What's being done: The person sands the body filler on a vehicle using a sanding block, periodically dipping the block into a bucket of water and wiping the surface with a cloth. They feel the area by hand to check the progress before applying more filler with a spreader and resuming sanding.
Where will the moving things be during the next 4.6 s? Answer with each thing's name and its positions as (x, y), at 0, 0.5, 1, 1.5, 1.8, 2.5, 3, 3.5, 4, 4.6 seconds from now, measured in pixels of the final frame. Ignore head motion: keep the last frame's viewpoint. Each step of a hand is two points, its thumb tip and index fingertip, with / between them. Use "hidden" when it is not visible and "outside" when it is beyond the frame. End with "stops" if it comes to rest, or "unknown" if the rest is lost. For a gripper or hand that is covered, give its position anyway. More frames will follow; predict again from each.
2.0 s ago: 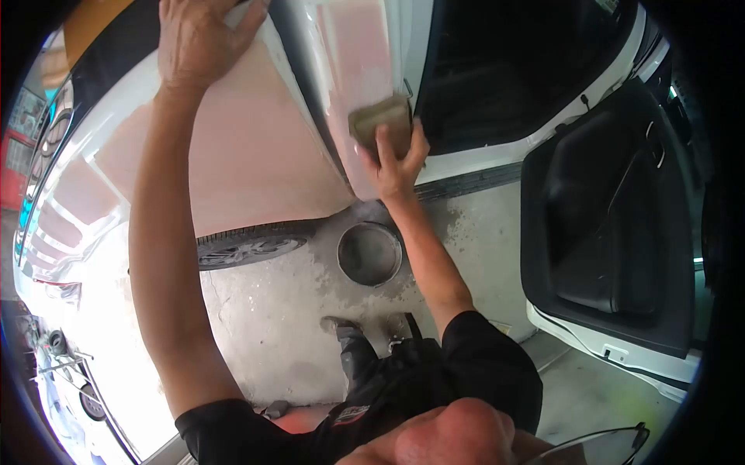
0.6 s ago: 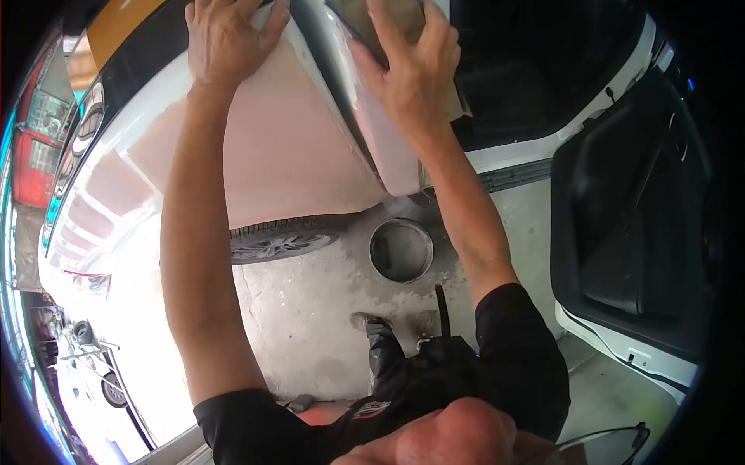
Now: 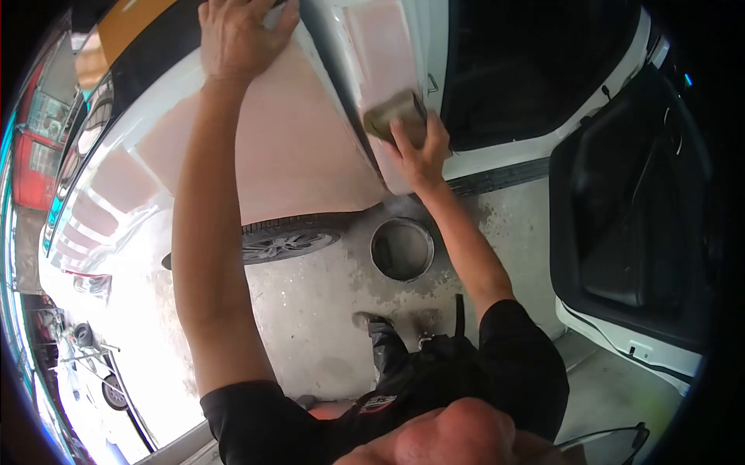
sanding block wrapped in sandpaper: (396, 120) (383, 39) (386, 32) (397, 105) (391, 56) (399, 48) (387, 30) (396, 79) (391, 50) (399, 94)
right hand: (381, 129)/(388, 105) (364, 62)/(370, 22) (365, 77)/(374, 35) (379, 120)/(388, 91) (369, 87)/(380, 48) (383, 89)/(392, 49) (365, 64)/(375, 19) (375, 90)/(384, 55) (372, 79)/(380, 39) (382, 120)/(392, 87)

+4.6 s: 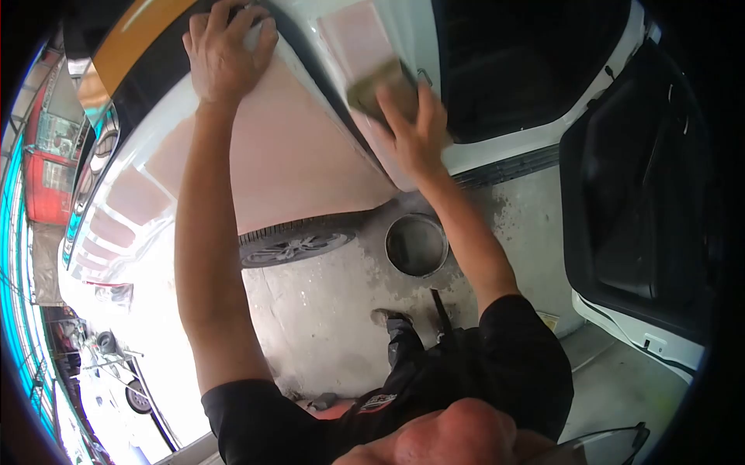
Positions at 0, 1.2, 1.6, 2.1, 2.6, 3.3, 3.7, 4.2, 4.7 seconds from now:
sanding block wrapped in sandpaper: (387, 95) (381, 72) (375, 45) (371, 28) (395, 118) (362, 35) (369, 27) (385, 96) (386, 120)
right hand: (374, 121)/(376, 90) (361, 87)/(363, 48) (360, 73)/(356, 29) (355, 66)/(353, 21) (382, 128)/(381, 105) (344, 65)/(337, 20) (340, 57)/(337, 12) (370, 114)/(370, 86) (372, 131)/(373, 107)

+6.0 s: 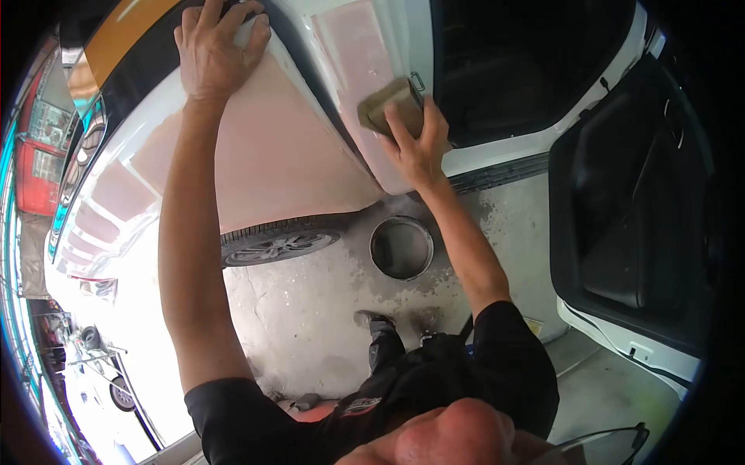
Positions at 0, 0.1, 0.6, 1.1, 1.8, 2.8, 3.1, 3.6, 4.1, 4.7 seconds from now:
sanding block wrapped in sandpaper: (392, 110) (378, 52) (363, 29) (381, 96) hidden hidden (545, 310) (548, 297) (529, 325) (506, 362)
left hand: (252, 20)/(251, 9) (253, 21)/(250, 7) (260, 19)/(261, 6) (271, 21)/outside (361, 81)/(311, 25) (415, 136)/(376, 117) (419, 136)/(377, 116) (403, 78)/(364, 39) (434, 243)/(424, 225) (416, 251)/(413, 251)
right hand: (375, 121)/(378, 91) (368, 90)/(368, 51) (346, 69)/(347, 25) (373, 118)/(370, 84) (504, 404)/(504, 409) (542, 313)/(542, 317) (541, 312)/(539, 310) (537, 287)/(538, 278) (523, 317)/(526, 309) (500, 359)/(503, 359)

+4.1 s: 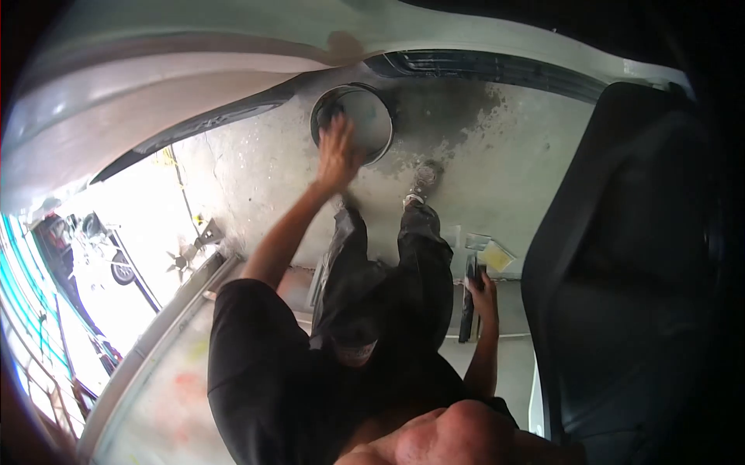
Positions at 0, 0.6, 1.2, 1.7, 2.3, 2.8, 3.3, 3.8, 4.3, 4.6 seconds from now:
sanding block wrapped in sandpaper: (470, 293) (442, 302) (440, 300) (429, 303) (407, 301) (74, 150) hidden hidden (35, 123) (50, 119)
left hand: (362, 150)/(349, 122) (382, 127)/(380, 125) (382, 140)/(375, 138) (272, 145)/(288, 131) unknown
right hand: (466, 281)/(478, 269) (437, 295)/(441, 296) (431, 299)/(439, 298) (417, 301)/(435, 296) (394, 292)/(420, 281) (113, 161)/(49, 171) unknown

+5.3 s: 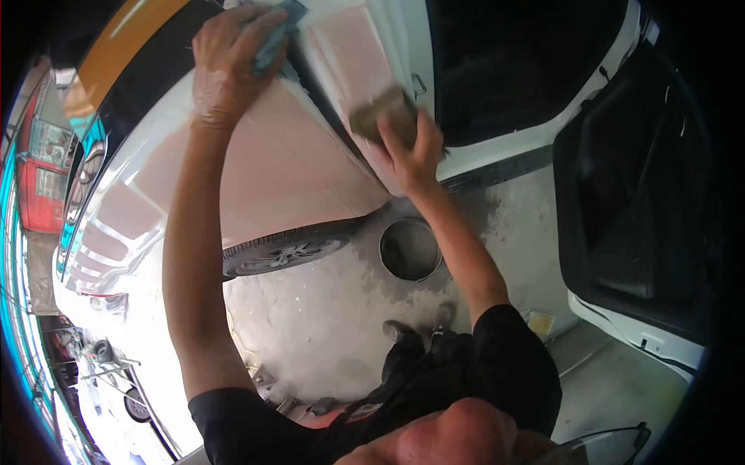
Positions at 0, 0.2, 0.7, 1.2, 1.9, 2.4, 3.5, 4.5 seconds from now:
sanding block wrapped in sandpaper: (387, 119) (364, 49) (359, 45) (374, 96) (366, 71) (374, 121) (362, 54) (366, 62)
left hand: (278, 36)/(288, 9) (278, 36)/(286, 9) (278, 39)/(285, 12) (273, 41)/(278, 12) (278, 35)/(285, 10) (275, 36)/(281, 10) (270, 36)/(273, 9) (265, 40)/(267, 9)
right hand: (372, 132)/(379, 104) (354, 94)/(356, 56) (343, 83)/(343, 39) (358, 114)/(360, 79) (350, 115)/(351, 78) (359, 135)/(360, 106) (346, 79)/(346, 35) (353, 105)/(352, 69)

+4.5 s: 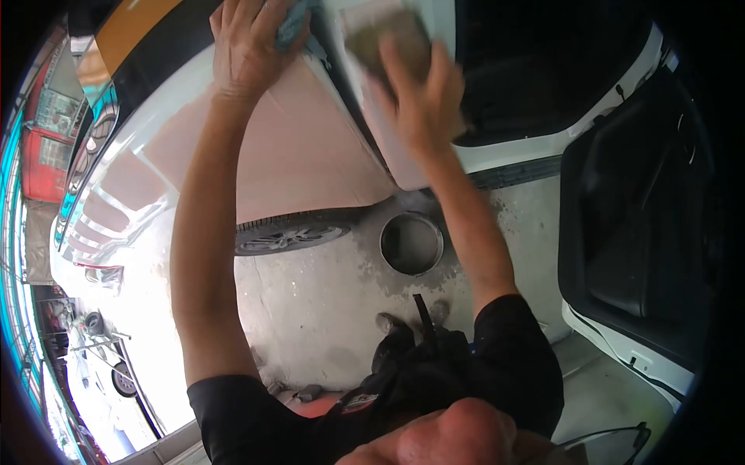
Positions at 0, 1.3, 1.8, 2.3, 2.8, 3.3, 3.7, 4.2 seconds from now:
sanding block wrapped in sandpaper: (393, 52) (387, 55) (387, 18) (406, 133) (405, 105) (383, 18) (393, 35) (388, 27)
right hand: (375, 92)/(380, 57) (364, 77)/(370, 30) (364, 48)/outside (390, 140)/(398, 120) (389, 123)/(398, 93) (369, 55)/(378, 5) (373, 62)/(381, 12) (370, 62)/(376, 7)

